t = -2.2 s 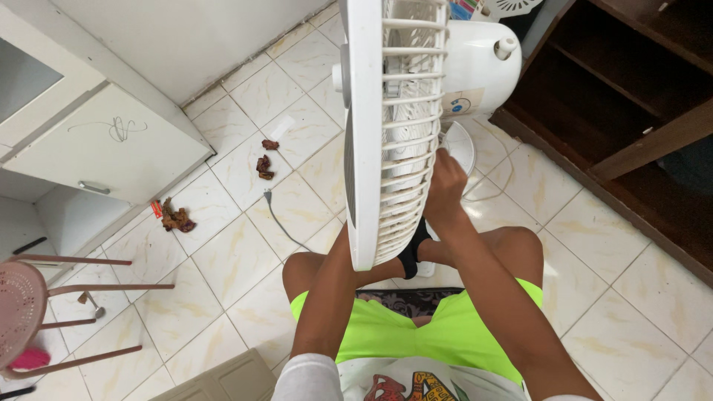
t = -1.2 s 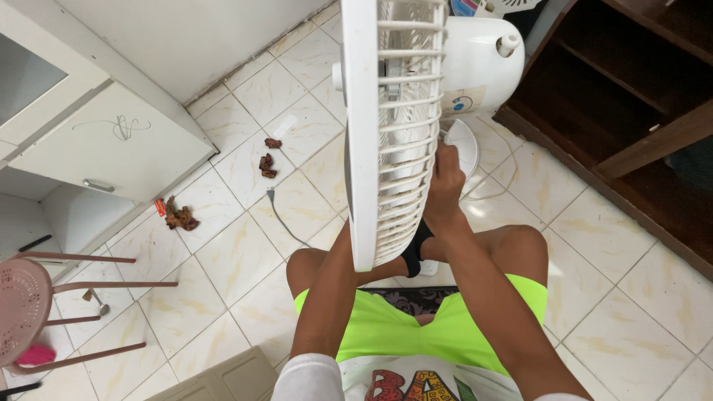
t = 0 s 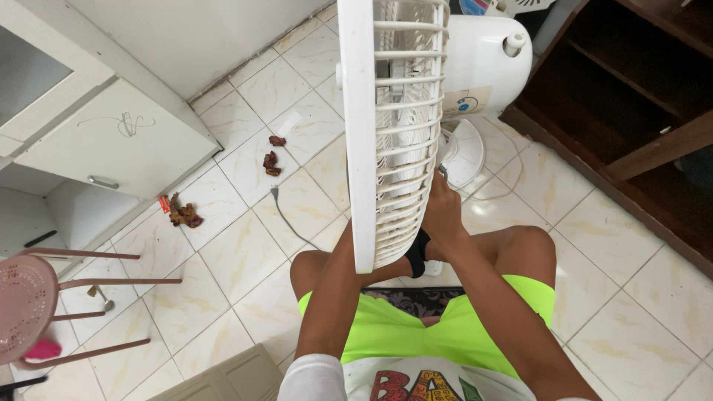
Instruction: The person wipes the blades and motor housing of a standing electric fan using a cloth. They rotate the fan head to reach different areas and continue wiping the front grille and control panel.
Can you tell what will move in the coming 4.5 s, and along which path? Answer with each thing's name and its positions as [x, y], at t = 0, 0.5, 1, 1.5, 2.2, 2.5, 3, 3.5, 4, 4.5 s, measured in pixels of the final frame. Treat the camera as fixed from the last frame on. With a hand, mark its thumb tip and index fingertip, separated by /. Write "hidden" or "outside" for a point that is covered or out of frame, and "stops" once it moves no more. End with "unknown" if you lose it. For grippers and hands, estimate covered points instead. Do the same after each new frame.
white standing fan: [409, 91] [413, 89] [408, 86] [384, 101] [368, 95] [347, 43] [370, 86] [380, 58] [378, 52] [373, 59]
crumpled brown cloth: [443, 166] [442, 176] [449, 138] [437, 191] [425, 80] [402, 91] [417, 118] [417, 83] [423, 134] [421, 130]
left hand: [417, 176]/[416, 160] [413, 174]/[412, 159] [407, 181]/[406, 168] [341, 222]/[340, 208] [389, 213]/[262, 119] [340, 141]/[206, 28] [395, 140]/[258, 26] [389, 116]/outside [390, 128]/outside [382, 125]/outside
right hand: [405, 189]/[418, 164] [431, 176]/[430, 163] [439, 154]/[440, 140] [432, 191]/[432, 171] [437, 71]/[432, 28] [414, 105]/[403, 74] [420, 150]/[417, 108] [419, 95]/[423, 39] [426, 53]/[423, 19] [433, 145]/[418, 118]

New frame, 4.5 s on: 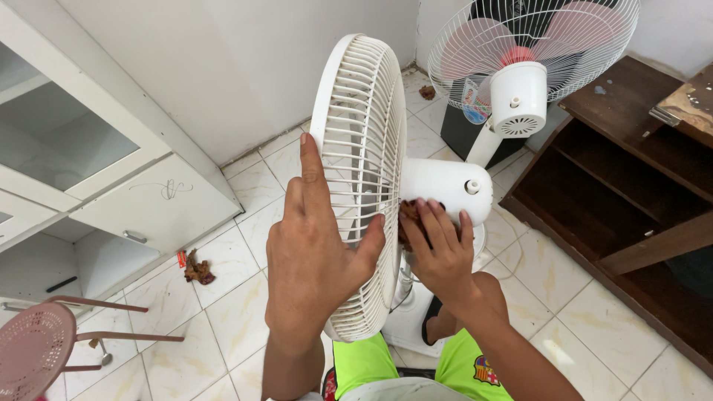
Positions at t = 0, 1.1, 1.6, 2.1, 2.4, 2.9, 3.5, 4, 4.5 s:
white standing fan: [373, 184] [378, 182] [380, 187] [383, 186] [375, 184] [372, 191] [388, 199] [417, 199] [419, 195]
crumpled brown cloth: [409, 219] [472, 201] [451, 215] [469, 184] [408, 176] [399, 231] [402, 263] [465, 264] [454, 282]
left hand: [377, 223]/[296, 136] [369, 221]/[293, 130] [376, 224]/[301, 135] [378, 223]/[304, 132] [374, 209]/[299, 119] [349, 203]/[313, 149] [364, 213]/[354, 165] [416, 255]/[405, 198] [419, 268]/[408, 211]
right hand: [418, 231]/[407, 211] [469, 211]/[480, 188] [441, 198]/[447, 188] [455, 188]/[463, 175] [403, 193]/[407, 164] [394, 262]/[422, 211] [411, 284]/[405, 254] [448, 265]/[463, 255] [440, 294]/[447, 287]

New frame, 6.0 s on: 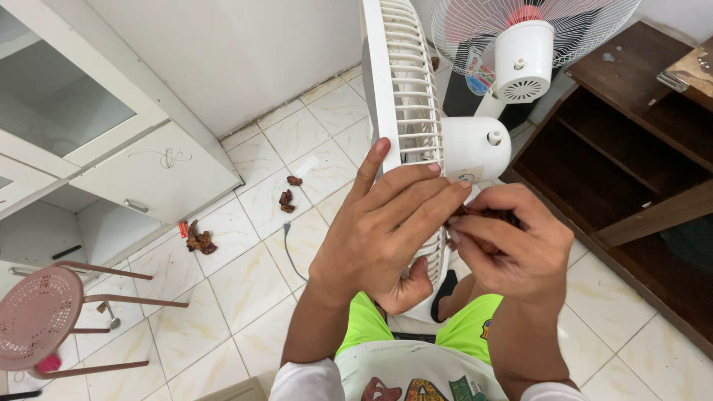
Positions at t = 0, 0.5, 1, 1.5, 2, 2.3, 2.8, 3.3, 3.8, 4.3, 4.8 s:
white standing fan: [417, 143] [420, 144] [420, 143] [424, 143] [424, 133] [425, 137] [428, 144] [431, 143] [430, 143] [433, 145] [433, 150]
crumpled brown cloth: [486, 218] [447, 254] [472, 253] [500, 226] [491, 248] hidden hidden hidden hidden hidden [492, 247]
left hand: [421, 269]/[459, 187] [427, 278]/[467, 185] [434, 276]/[464, 186] [424, 276]/[458, 183] [438, 270]/[471, 190] [442, 273]/[478, 197] [441, 285]/[494, 209] [450, 279]/[487, 207] [446, 281]/[483, 204] [443, 288]/[487, 208] [444, 292]/[480, 214]
right hand: [452, 227]/[458, 216] [445, 258]/[461, 252] [443, 259]/[450, 242] [472, 231]/[469, 215] [449, 262]/[445, 237] [476, 275]/[458, 238] [473, 281]/[475, 254] [474, 283]/[471, 265] [479, 280]/[476, 262] [474, 283]/[468, 260] [475, 282]/[467, 259]

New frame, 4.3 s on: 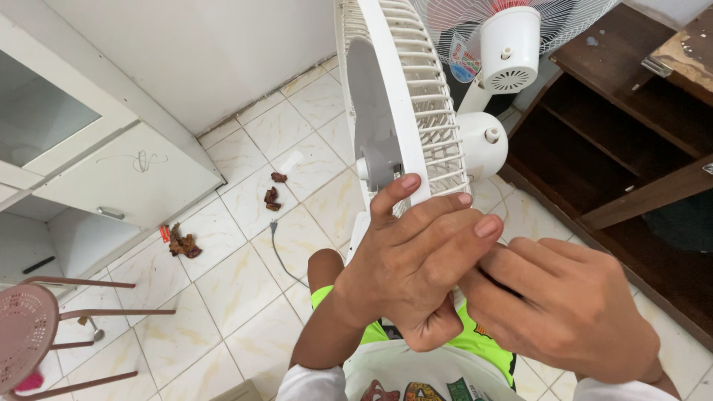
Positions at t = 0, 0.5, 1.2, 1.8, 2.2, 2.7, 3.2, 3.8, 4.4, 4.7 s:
white standing fan: [428, 145] [428, 150] [415, 140] [417, 142] [420, 139] [431, 134] [428, 133] [425, 133] [423, 130] [422, 136]
crumpled brown cloth: hidden [494, 252] [452, 265] [466, 263] [472, 261] [476, 264] [467, 262] [471, 259] [470, 261] [465, 272]
left hand: [443, 298]/[490, 214] [445, 302]/[482, 222] [427, 287]/[462, 216] [435, 283]/[481, 209] [442, 271]/[480, 202] [454, 267]/[499, 186] [454, 257]/[489, 182] [454, 254]/[487, 174] [451, 248]/[481, 164] [450, 245]/[478, 168]
right hand: [476, 291]/[469, 266] [477, 289]/[469, 266] [455, 275]/[458, 264] [456, 270]/[458, 259] [467, 273]/[468, 257] [463, 274]/[466, 264] [462, 273]/[469, 262] [460, 269]/[464, 260] [462, 265]/[467, 262] [462, 273]/[465, 270]

